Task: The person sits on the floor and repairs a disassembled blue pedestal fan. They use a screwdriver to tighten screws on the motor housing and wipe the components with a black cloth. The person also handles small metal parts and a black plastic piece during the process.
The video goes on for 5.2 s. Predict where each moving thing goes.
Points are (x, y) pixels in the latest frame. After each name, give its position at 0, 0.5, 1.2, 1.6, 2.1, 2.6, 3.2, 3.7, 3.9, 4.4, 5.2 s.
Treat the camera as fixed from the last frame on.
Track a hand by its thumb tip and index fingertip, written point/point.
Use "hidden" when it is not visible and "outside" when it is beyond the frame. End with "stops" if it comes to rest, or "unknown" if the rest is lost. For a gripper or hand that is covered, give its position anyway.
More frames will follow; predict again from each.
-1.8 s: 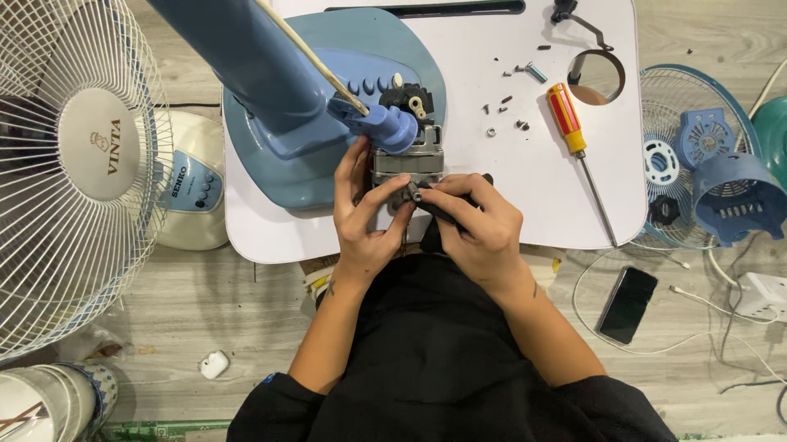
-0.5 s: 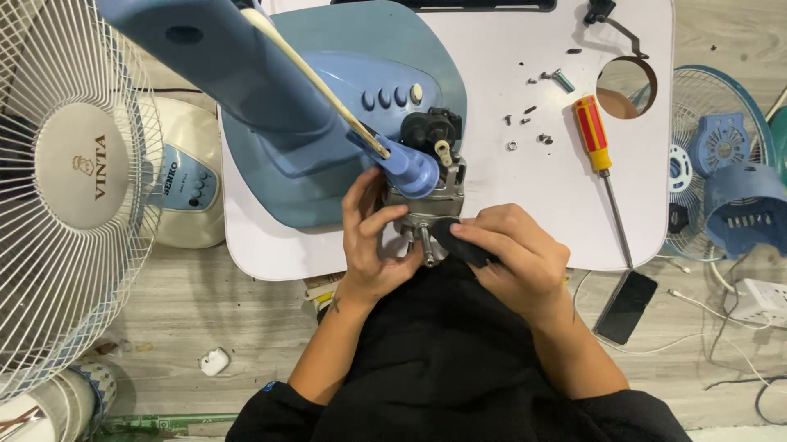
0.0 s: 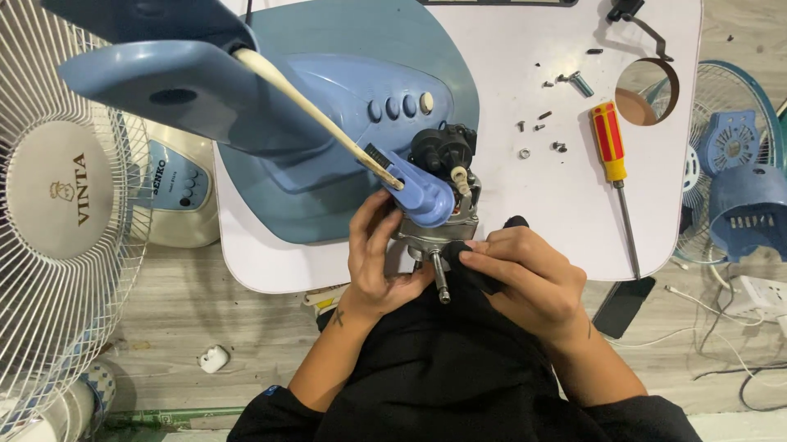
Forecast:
black cloth: (477, 264) (480, 261) (470, 259) (449, 252) (444, 253) (444, 248) (444, 298) (452, 301) (443, 297) (451, 311) (493, 319)
metal fan motor with blue bracket: (439, 219) (439, 220) (438, 221) (433, 223) (432, 221) (432, 215) (428, 218) (425, 224) (427, 230) (427, 234) (421, 260)
left hand: (433, 247)/(402, 212) (430, 248)/(398, 205) (434, 250)/(394, 208) (431, 251)/(392, 208) (430, 250)/(391, 206) (429, 251)/(393, 203) (425, 249)/(392, 204) (427, 256)/(391, 212) (426, 259)/(391, 218) (430, 264)/(391, 227) (430, 348)/(415, 318)
right hand: (470, 252)/(466, 259) (483, 251)/(462, 260) (491, 260)/(459, 268) (455, 265)/(427, 267) (465, 264)/(428, 272) (456, 262)/(431, 262) (441, 276)/(416, 277) (476, 248)/(424, 280) (465, 267)/(417, 284) (470, 277)/(422, 294) (485, 322)/(501, 314)

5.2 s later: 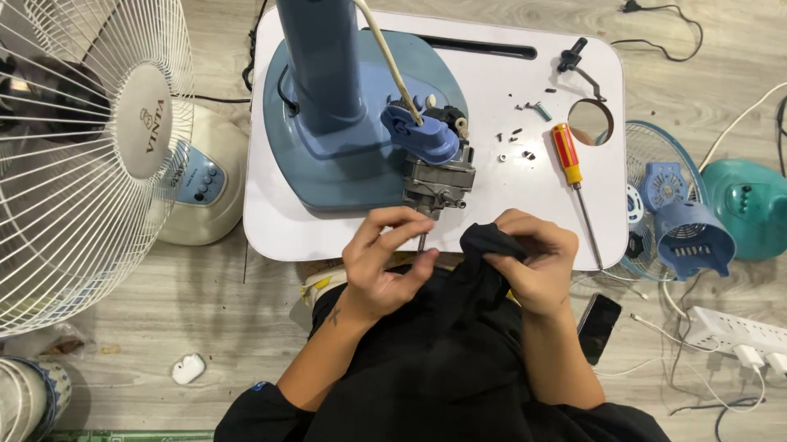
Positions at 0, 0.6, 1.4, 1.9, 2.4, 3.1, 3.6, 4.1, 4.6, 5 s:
black cloth: (487, 249) (484, 253) (498, 234) (511, 246) (502, 230) (526, 265) (503, 243) (490, 238) (494, 241) (501, 247)
left hand: (443, 251)/(432, 221) (421, 232)/(430, 233) (457, 206)/(450, 180) (464, 196)/(472, 180) (465, 198)/(470, 183) stops
right hand: (481, 253)/(493, 244) (478, 257)/(493, 244) (514, 221)/(497, 210) (522, 218)/(515, 212) (517, 234)/(504, 216) (517, 240)/(503, 220) (513, 221)/(504, 200) (519, 222)/(506, 195) (518, 238)/(502, 217) (515, 242)/(498, 216)

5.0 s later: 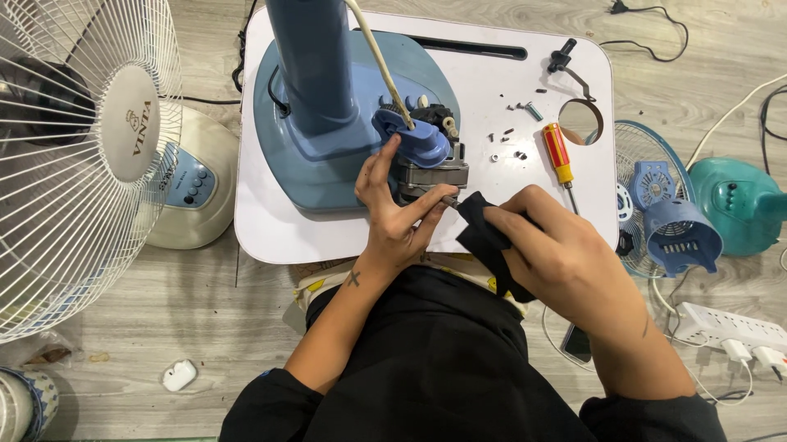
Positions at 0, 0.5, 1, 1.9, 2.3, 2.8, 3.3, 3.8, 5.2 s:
black cloth: (489, 243) (491, 239) (492, 232) (476, 240) (471, 236) (487, 236) (496, 233) (494, 237) (454, 186)
metal fan motor with blue bracket: (433, 169) (432, 170) (432, 170) (429, 170) (428, 170) (427, 170) (426, 170) (423, 171) (422, 153)
left hand: (449, 199)/(455, 182) (447, 198)/(454, 183) (448, 197)/(455, 182) (444, 199)/(449, 179) (444, 192)/(455, 176) (451, 198)/(460, 186) (447, 198)/(457, 188) (443, 201)/(452, 189) (422, 222)/(421, 182)
right hand: (503, 238)/(487, 213) (508, 234)/(490, 213) (505, 239)/(494, 213) (489, 220)/(469, 204) (490, 218)/(464, 207) (509, 212)/(487, 213) (516, 208)/(514, 217) (508, 205)/(508, 206) (466, 225)/(443, 206)

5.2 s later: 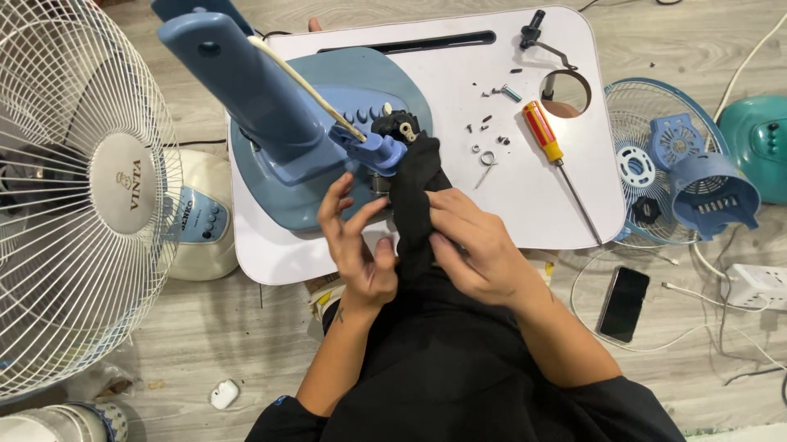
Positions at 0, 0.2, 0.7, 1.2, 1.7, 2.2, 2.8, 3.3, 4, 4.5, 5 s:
black cloth: (414, 196) (414, 185) (417, 192) (426, 175) (421, 170) (426, 170) (413, 186) (410, 194) (425, 204) (417, 203) (405, 208)
left hand: (391, 236)/(386, 196) (424, 261)/(396, 226) (376, 196)/(393, 194) (428, 208)/(426, 178) (429, 203)/(421, 193) (418, 196)/(423, 185) (413, 204)/(403, 184) (388, 237)/(350, 265) (297, 250)/(314, 262) (382, 231)/(367, 228) (368, 245)/(355, 245)
right hand: (432, 233)/(409, 218) (412, 208)/(400, 208) (412, 209)/(404, 198) (410, 200)/(410, 197) (416, 195)/(409, 191) (422, 206)/(415, 201) (425, 215)/(442, 216) (439, 224)/(474, 237) (453, 235)/(479, 243) (440, 229)/(481, 256) (441, 234)/(479, 257)

